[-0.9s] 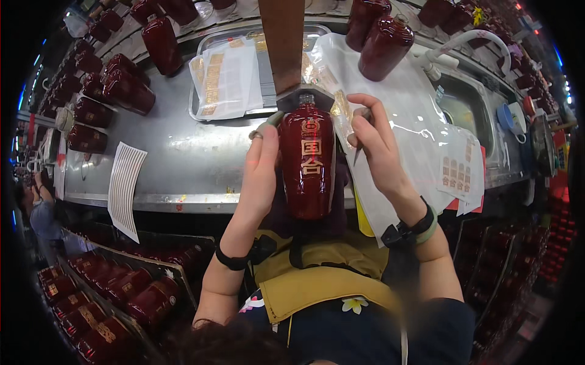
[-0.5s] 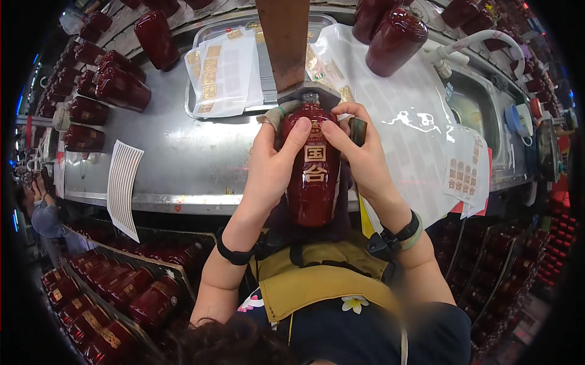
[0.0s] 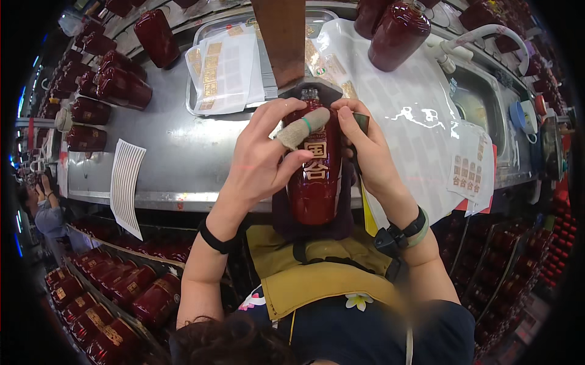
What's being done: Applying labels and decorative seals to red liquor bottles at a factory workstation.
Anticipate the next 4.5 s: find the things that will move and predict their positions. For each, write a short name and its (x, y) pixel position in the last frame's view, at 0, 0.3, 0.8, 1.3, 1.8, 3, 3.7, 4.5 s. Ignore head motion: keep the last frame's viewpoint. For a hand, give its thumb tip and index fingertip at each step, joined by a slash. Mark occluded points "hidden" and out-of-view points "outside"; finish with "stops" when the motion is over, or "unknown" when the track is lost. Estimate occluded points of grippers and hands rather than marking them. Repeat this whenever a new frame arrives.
small dark green scraper: (361, 125) (359, 123) (362, 121) (386, 113) (309, 123) (313, 149) (316, 126) (414, 145)
clear gold decal with round green seal: (350, 92) (350, 92) (350, 92) (350, 92) (350, 92) (350, 92) (350, 92) (379, 112)
left hand: (314, 153)/(315, 116) (313, 164)/(307, 119) (308, 208)/(316, 141) (299, 153)/(276, 114) (272, 150)/(282, 120) (274, 160)/(283, 100) (216, 139)/(270, 116) (318, 163)/(288, 119)
right hand: (341, 111)/(330, 110) (341, 109)/(330, 111) (342, 107)/(330, 109) (350, 109)/(352, 90) (337, 133)/(320, 120) (333, 167)/(317, 165) (331, 155)/(324, 146) (415, 144)/(405, 132)

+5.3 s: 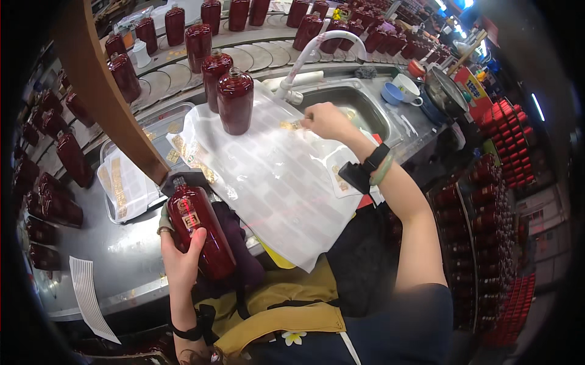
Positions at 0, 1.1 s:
clear gold decal with round green seal: (292, 125) (215, 251)
left hand: (200, 230)/(175, 206) (196, 250)/(188, 235)
right hand: (302, 125)/(308, 124) (233, 236)/(240, 231)

